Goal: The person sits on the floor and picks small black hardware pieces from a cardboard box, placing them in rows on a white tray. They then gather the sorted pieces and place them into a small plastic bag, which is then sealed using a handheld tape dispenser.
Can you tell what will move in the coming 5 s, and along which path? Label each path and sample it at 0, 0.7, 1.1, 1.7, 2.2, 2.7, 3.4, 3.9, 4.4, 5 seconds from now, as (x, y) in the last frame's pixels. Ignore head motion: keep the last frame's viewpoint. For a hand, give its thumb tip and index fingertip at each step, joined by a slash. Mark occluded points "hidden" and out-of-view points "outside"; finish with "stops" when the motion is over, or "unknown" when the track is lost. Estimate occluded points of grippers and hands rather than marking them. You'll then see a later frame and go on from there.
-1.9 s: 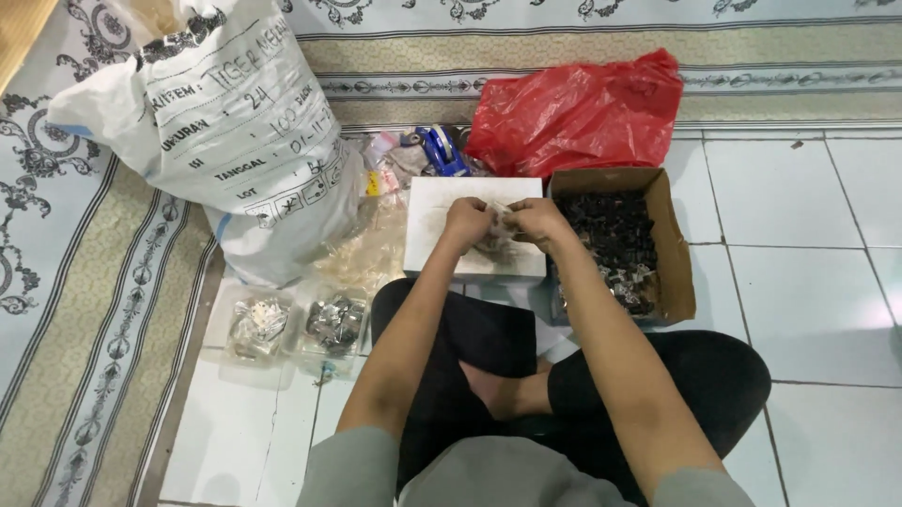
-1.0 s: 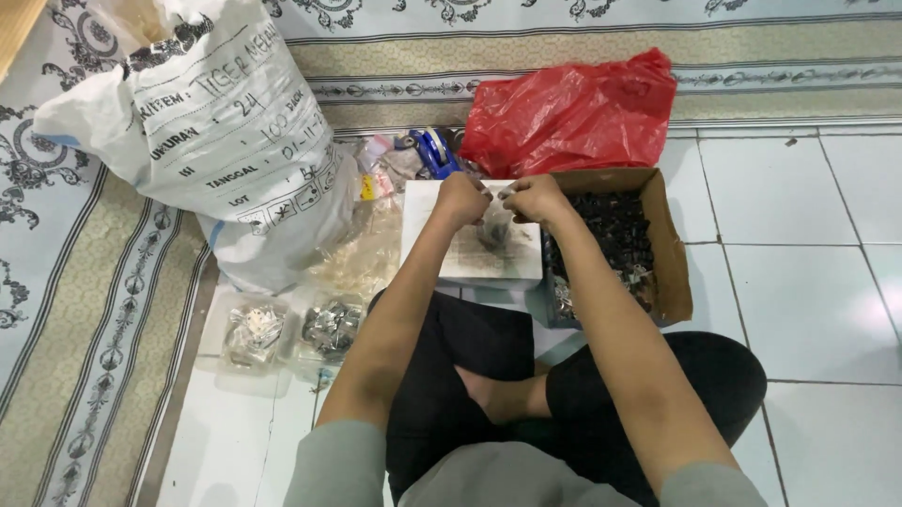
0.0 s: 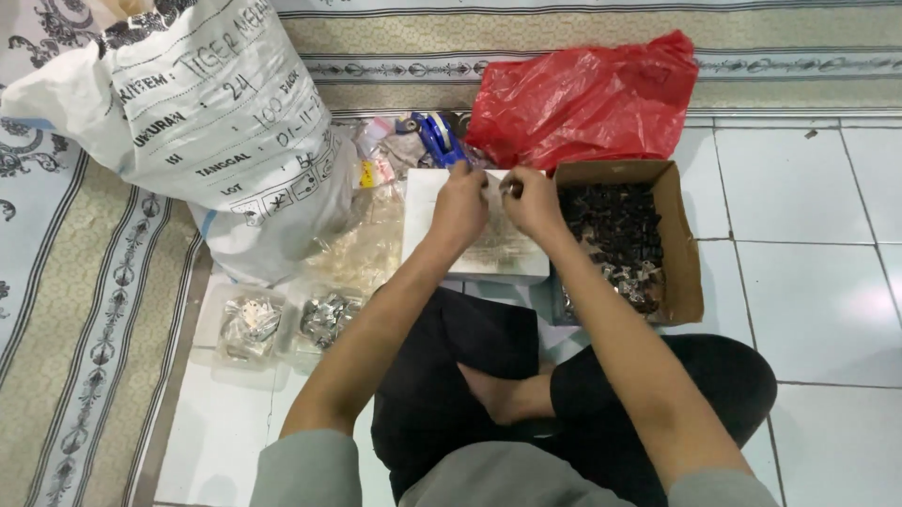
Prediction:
small clear plastic bag of black hardware pieces: (495, 218) (472, 225) (473, 226) (473, 230) (476, 226) (473, 227) (470, 229) (469, 217) stops
left hand: (475, 194)/(483, 184) (477, 292)/(479, 260) (473, 290)/(476, 283) (474, 287)/(473, 276) (484, 254)/(490, 248) (481, 253)/(476, 247) (457, 232)/(458, 236) (489, 250)/(482, 223) stops
right hand: (505, 194)/(499, 185) (507, 275)/(493, 266) (502, 269)/(494, 261) (494, 267)/(490, 263) (497, 260)/(491, 250) (497, 239)/(494, 242) (481, 223)/(492, 236) (483, 218)/(495, 230) (431, 160)/(457, 161) (438, 136)/(448, 138)

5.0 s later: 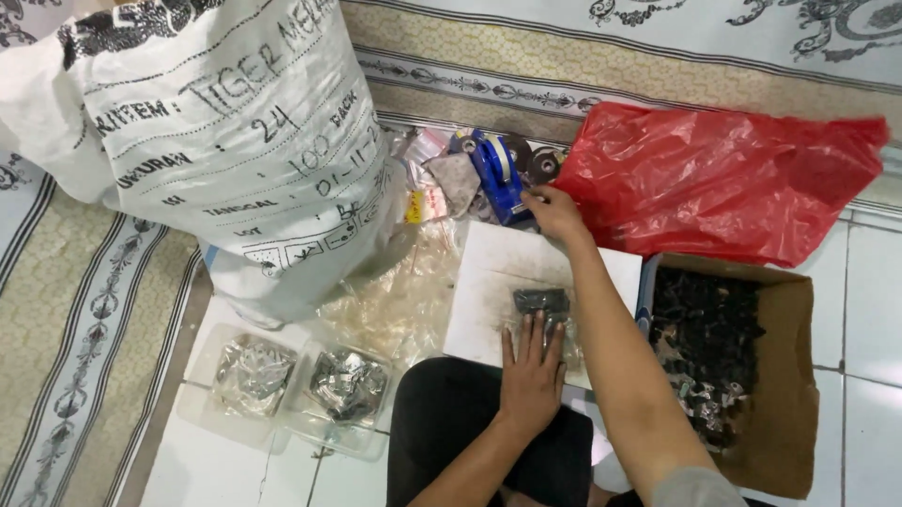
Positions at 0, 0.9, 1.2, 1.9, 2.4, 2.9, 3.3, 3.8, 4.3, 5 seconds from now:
left hand: (563, 361)/(562, 324) (564, 363)/(561, 325) (564, 363)/(561, 326) (565, 364)/(563, 327) (565, 364)/(563, 328) (567, 360)/(567, 325) (571, 362)/(567, 329) (569, 363)/(566, 329) (566, 323)/(559, 311) (551, 324)/(545, 312)
right hand: (523, 193)/(530, 190) (523, 220)/(528, 219) (526, 225)/(525, 227) (536, 226)/(541, 222) (529, 228)/(534, 222) (571, 303)/(571, 293) (548, 311)/(551, 306) (563, 306)/(564, 303) (575, 308)/(570, 308) (567, 315)/(560, 311)

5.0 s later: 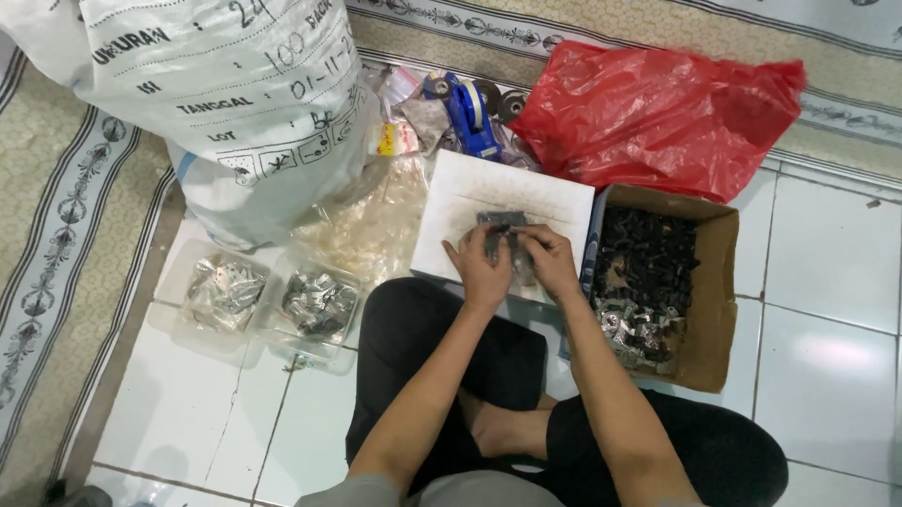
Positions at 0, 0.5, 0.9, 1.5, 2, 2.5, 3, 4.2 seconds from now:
small clear plastic bag of black hardware pieces: (503, 227) (502, 225) (502, 224) (505, 226) (502, 225) (500, 222) (504, 229) (517, 243)
left hand: (504, 238)/(499, 228) (499, 239)/(497, 230) (499, 240)/(500, 238) (502, 247)/(493, 214) (505, 245)/(493, 219) (507, 246)/(505, 222) (501, 286)/(514, 240) (505, 235)/(516, 228)
right hand: (519, 234)/(513, 231) (514, 246)/(506, 233) (513, 246)/(509, 230) (516, 232)/(517, 229) (512, 235)/(515, 232) (508, 229)/(515, 231) (550, 236)/(567, 232) (522, 235)/(531, 229)

